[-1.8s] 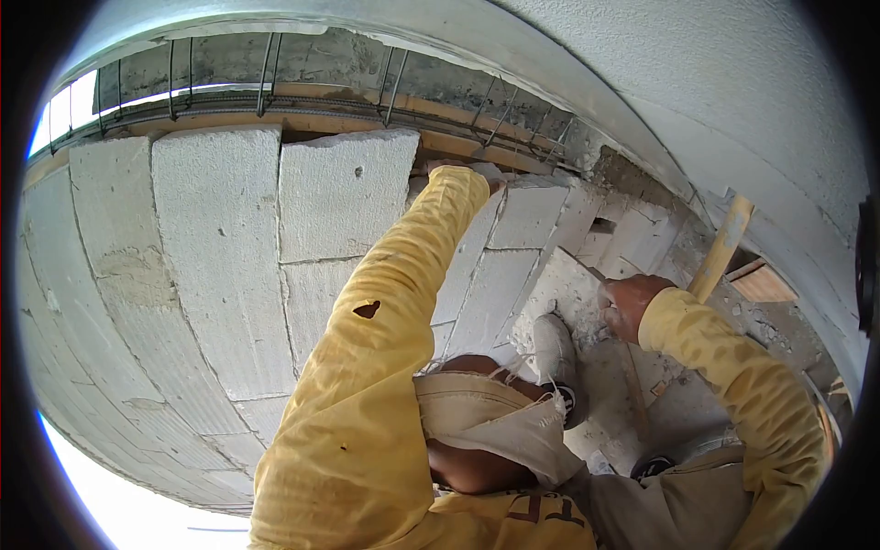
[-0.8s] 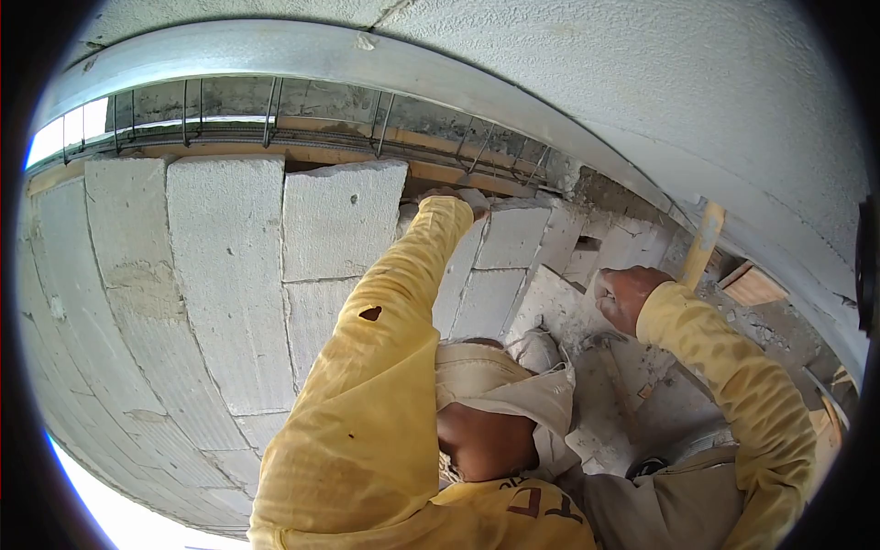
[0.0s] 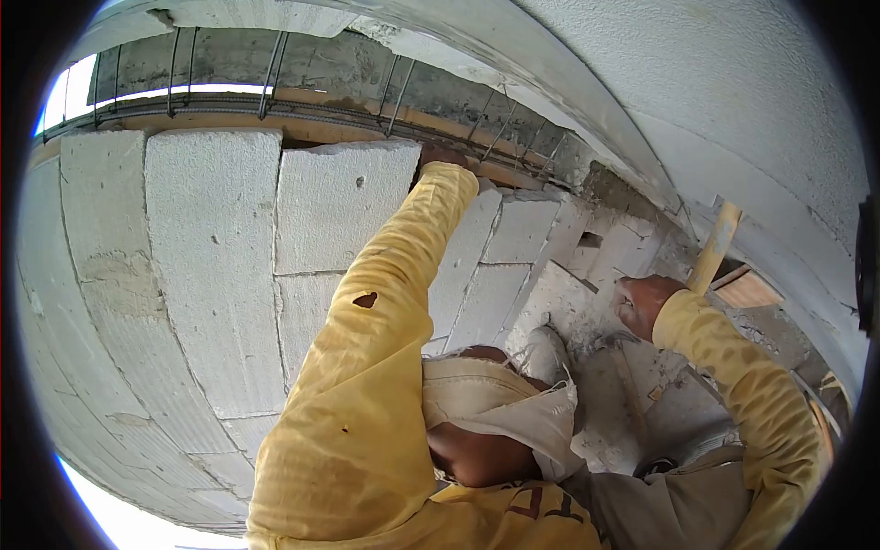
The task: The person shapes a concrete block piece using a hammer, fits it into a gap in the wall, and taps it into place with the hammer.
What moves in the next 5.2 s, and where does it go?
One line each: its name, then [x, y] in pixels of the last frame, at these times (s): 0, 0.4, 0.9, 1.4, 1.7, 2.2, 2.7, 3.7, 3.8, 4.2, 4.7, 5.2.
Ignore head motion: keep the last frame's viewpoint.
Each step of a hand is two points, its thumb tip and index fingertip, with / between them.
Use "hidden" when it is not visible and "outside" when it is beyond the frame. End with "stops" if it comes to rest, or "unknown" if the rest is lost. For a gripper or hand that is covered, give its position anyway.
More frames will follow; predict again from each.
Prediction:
left hand: [471, 172]/[450, 152] [459, 172]/[452, 158] [460, 168]/[452, 154] [466, 169]/[457, 157] [467, 167]/[459, 150] [576, 277]/[569, 252] [616, 313]/[624, 320] [587, 283]/[594, 279] [587, 280]/[592, 278] [586, 297]/[595, 289] [582, 275]/[588, 277] [593, 290]/[597, 287]
right hand: [623, 310]/[626, 305] [643, 308]/[646, 297] [645, 313]/[652, 303] [641, 304]/[647, 297] [643, 308]/[649, 302] [631, 307]/[635, 299] [624, 308]/[622, 303] [704, 314]/[713, 302] [712, 317]/[720, 306] [701, 347]/[708, 339] [715, 382]/[721, 377] [673, 409]/[677, 395]

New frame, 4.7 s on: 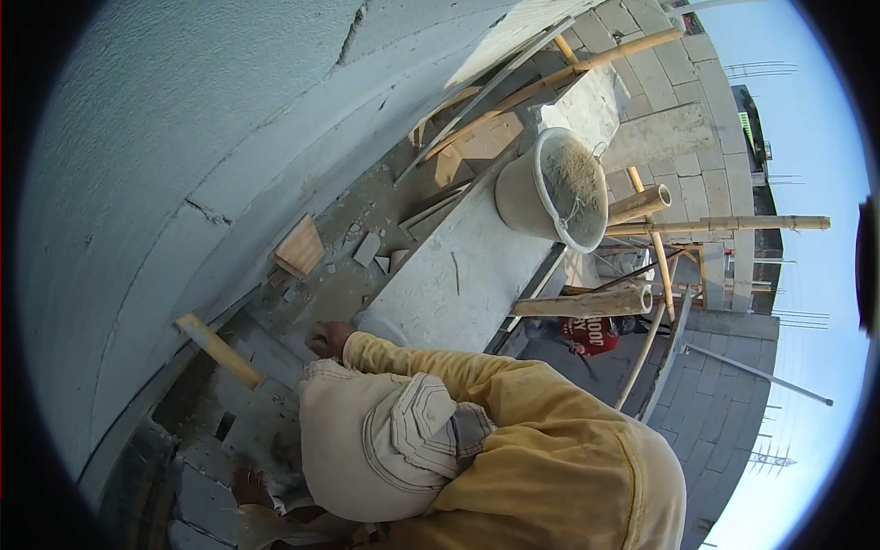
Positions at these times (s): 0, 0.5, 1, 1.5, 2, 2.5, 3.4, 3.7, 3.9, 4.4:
claw hammer with wooden handle: [310, 442] [310, 442] [310, 442] [316, 433] [312, 427] [501, 184] [557, 111] [558, 115] [563, 119] [589, 126]
white bucket with nails: [554, 190] [554, 190] [554, 190] [554, 190] [554, 190] [554, 190] [554, 190] [554, 190] [554, 190] [532, 219]
left hand: [234, 466]/[237, 460] [242, 464]/[240, 459] [260, 468]/[244, 455] [260, 471]/[249, 458] [245, 457]/[248, 460] [207, 414]/[202, 414] [302, 301]/[288, 297] [408, 218]/[395, 221] [527, 190]/[503, 190] [500, 215]/[483, 193]
right hand: [314, 354]/[312, 345] [330, 406]/[324, 396] [338, 441]/[325, 411] [351, 434]/[336, 404] [352, 410]/[342, 390] [480, 234]/[496, 232] [548, 114]/[546, 121] [564, 122]/[563, 128] [567, 132]/[566, 135] [578, 139]/[582, 148]

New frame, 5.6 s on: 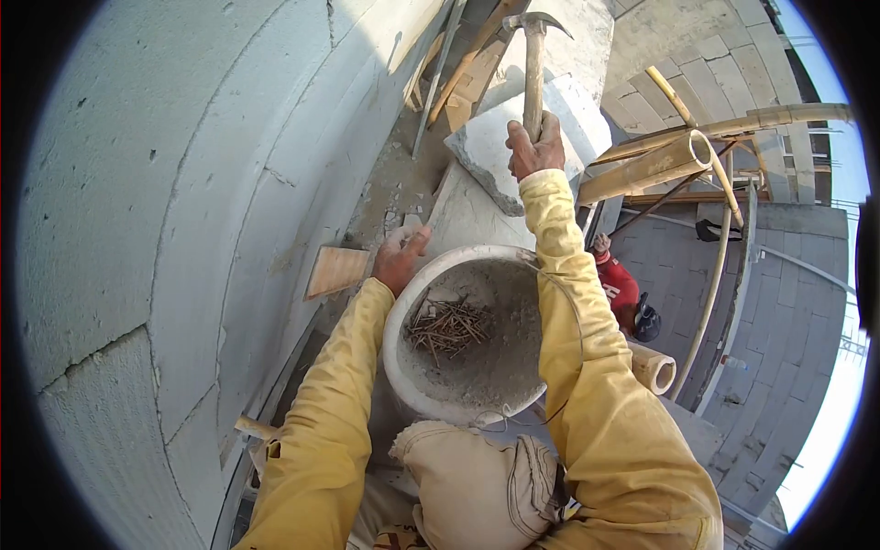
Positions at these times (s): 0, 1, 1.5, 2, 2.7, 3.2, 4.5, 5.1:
claw hammer with wooden handle: [533, 76] [545, 164] [530, 180] [774, 224] [767, 238] [609, 151] [688, 188] [288, 539]
large broken concrete block slab: [516, 144] [516, 144] [516, 144] [516, 144] [516, 144] [516, 144] [250, 373] [288, 544]
left hand: [424, 229]/[422, 231] [427, 274]/[419, 269] [425, 217]/[415, 217] [449, 156]/[442, 136] [440, 177]/[447, 146] [453, 176]/[448, 147] [282, 332]/[289, 319] [301, 530]/[299, 516]
right hand: [512, 125]/[527, 121] [536, 213]/[545, 224] [521, 230]/[528, 239] [714, 198]/[689, 196] [715, 196]/[692, 195] [581, 201]/[577, 214] [621, 229]/[617, 234] [345, 544]/[346, 494]

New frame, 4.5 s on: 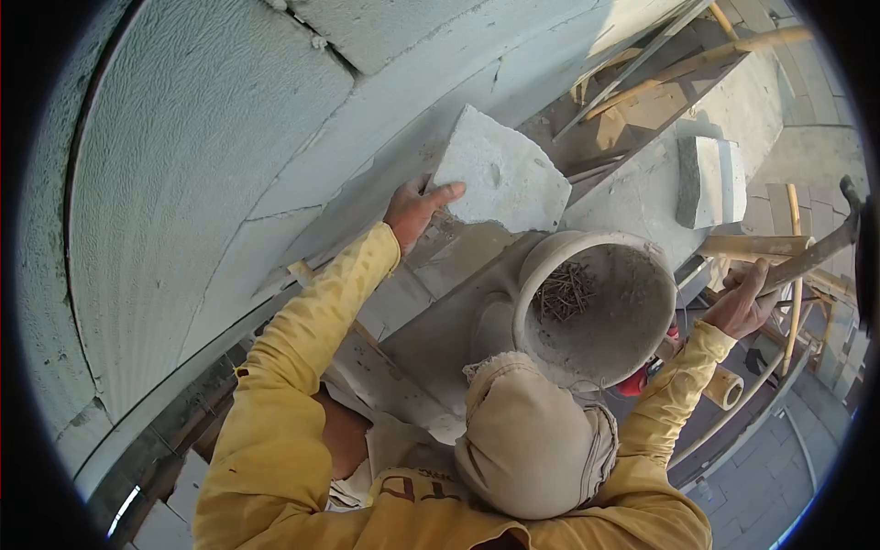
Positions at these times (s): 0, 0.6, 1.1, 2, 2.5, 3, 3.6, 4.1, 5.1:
claw hammer with wooden handle: [808, 257] [432, 418] [306, 423] [310, 422] [338, 410] [225, 486] [217, 501] [221, 446] [360, 408]
large broken concrete block slab: [498, 176] [289, 397] [307, 422] [306, 429] [320, 415] [318, 418] [327, 411] [330, 409] [339, 404]
left hand: [460, 187]/[457, 186] [293, 397]/[297, 383] [320, 426]/[325, 414] [303, 412]/[305, 393] [313, 403]/[308, 388] [308, 409]/[310, 391] [312, 404]/[313, 387] stops
right hand: [765, 259]/[754, 267] [513, 402]/[529, 345] [349, 412]/[348, 390] [354, 398]/[346, 375] [384, 385]/[369, 368] [270, 434]/[273, 422] [236, 447]/[239, 438] [284, 420]/[283, 408] [405, 388]/[396, 376]

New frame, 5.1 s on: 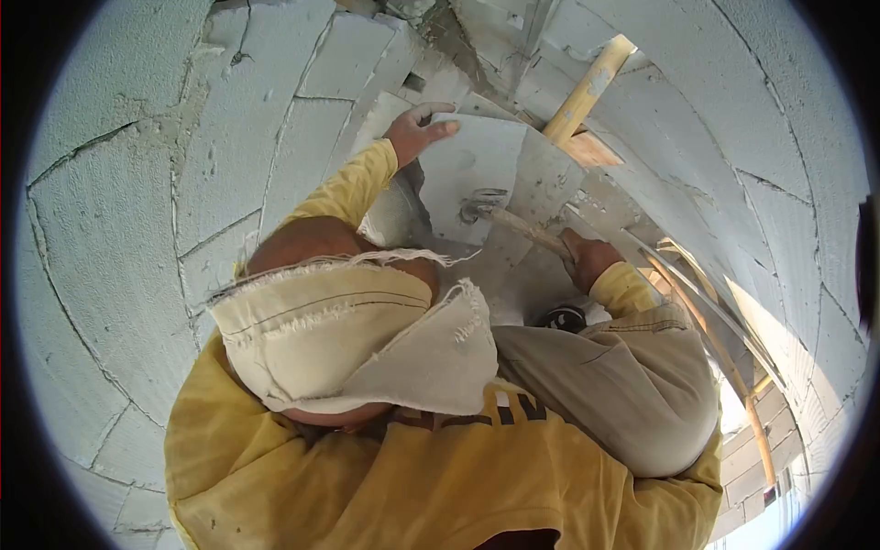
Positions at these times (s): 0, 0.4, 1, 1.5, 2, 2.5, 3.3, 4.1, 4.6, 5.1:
claw hammer with wooden handle: [520, 225] [750, 210] [553, 238] [541, 248] [537, 242] stops
large broken concrete block slab: [469, 173] [471, 174] [468, 161] [461, 157] stops
small concrete block piece: hidden hidden [466, 267] [471, 229] [475, 225] [473, 229] outside outside outside outside
left hand: [453, 127]/[452, 114] [454, 127]/[453, 115] [448, 122]/[442, 102] [441, 271]/[461, 260] [472, 272]/[477, 257] [454, 274]/[470, 267] [320, 18]/outside [295, 3]/outside outside/[260, 10] outside/[259, 10]
right hand: [558, 268]/[561, 248] [599, 222]/[613, 202] [571, 279]/[577, 266] [564, 268]/[572, 240] [637, 190]/[640, 168] [598, 104]/[590, 82] outside outside outside outside

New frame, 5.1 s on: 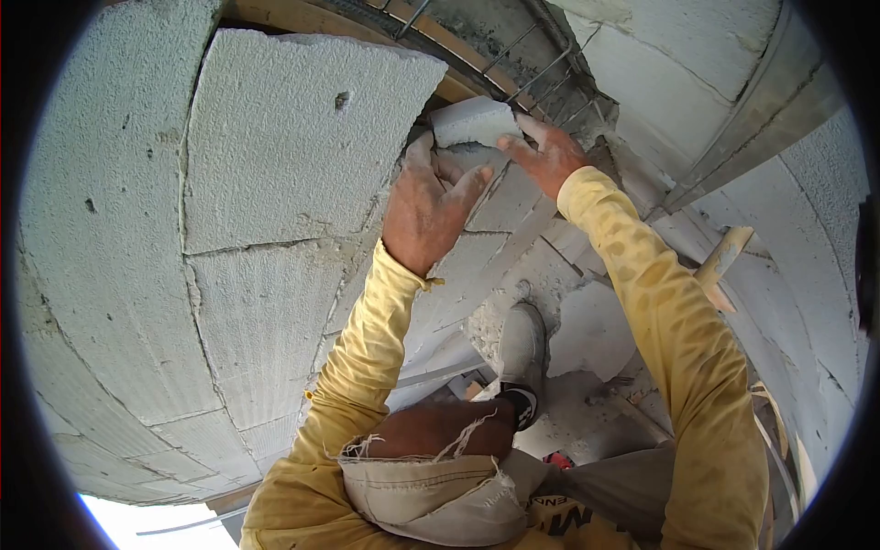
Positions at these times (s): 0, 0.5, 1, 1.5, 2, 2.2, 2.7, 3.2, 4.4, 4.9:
left hand: [486, 174]/[448, 167] [483, 181]/[434, 147] [484, 181]/[431, 142] [501, 209]/[495, 135] [301, 0]/outside [269, 4]/outside outside outside outside [292, 4]/outside
right hand: [504, 140]/[523, 116] [487, 138]/[503, 114] [479, 132]/[489, 107] [500, 142]/[509, 108] [503, 138]/[516, 109] [505, 138]/[517, 110] [510, 136]/[518, 109] [509, 142]/[513, 112] [473, 162]/[487, 123] [484, 148]/[505, 116]

